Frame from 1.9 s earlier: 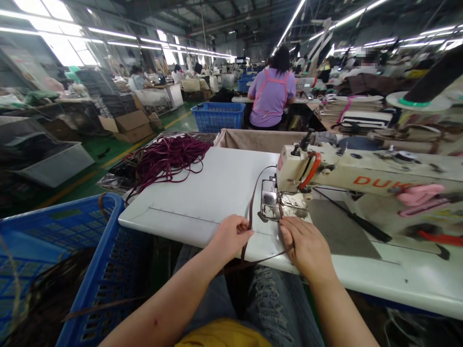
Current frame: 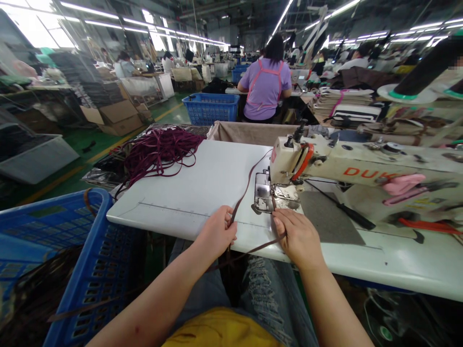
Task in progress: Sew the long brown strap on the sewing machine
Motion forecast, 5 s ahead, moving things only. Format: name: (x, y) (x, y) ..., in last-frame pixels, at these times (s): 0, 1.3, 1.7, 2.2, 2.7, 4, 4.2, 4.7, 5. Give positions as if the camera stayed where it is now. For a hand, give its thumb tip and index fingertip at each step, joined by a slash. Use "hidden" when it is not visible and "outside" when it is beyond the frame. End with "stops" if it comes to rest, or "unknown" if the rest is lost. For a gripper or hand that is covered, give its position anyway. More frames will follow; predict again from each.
long brown strap: (233, 216) (266, 236) (266, 226) (262, 226) (241, 211) (258, 229) (260, 227) (260, 218) (260, 226)
left hand: (237, 223)/(235, 215) (244, 271)/(251, 268) (258, 240)/(259, 233) (246, 208)/(264, 200) (245, 248)/(246, 253) (228, 190)/(233, 188) (222, 188)/(229, 186) stops

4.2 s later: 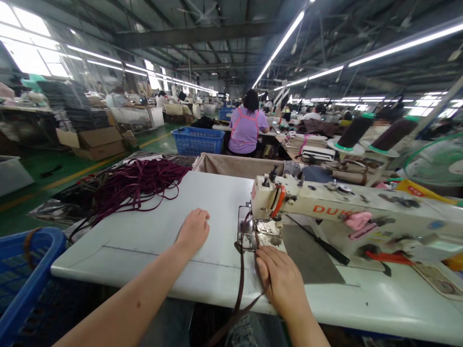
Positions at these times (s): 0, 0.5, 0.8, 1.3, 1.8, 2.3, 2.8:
long brown strap: (242, 270) (242, 259) (241, 269) (240, 271) (241, 270) stops
left hand: (203, 224)/(210, 221) (205, 224)/(213, 222) (205, 224)/(211, 222) (206, 224)/(211, 223) (206, 225)/(211, 223) (213, 227)/(220, 218) (224, 230)/(235, 221)

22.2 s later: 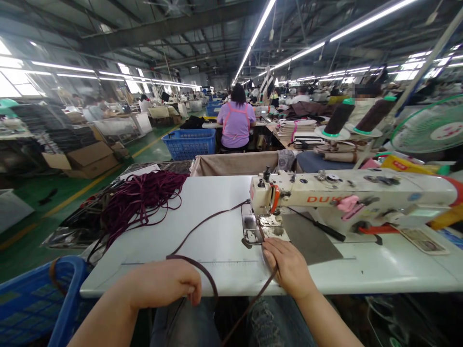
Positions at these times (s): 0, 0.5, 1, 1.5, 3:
long brown strap: (195, 262) (235, 248) (235, 244) (241, 249) (222, 251)
left hand: (190, 293)/(201, 305) (225, 240)/(221, 226) (240, 215)/(235, 203) (241, 238)/(248, 233) (223, 227)/(226, 228)

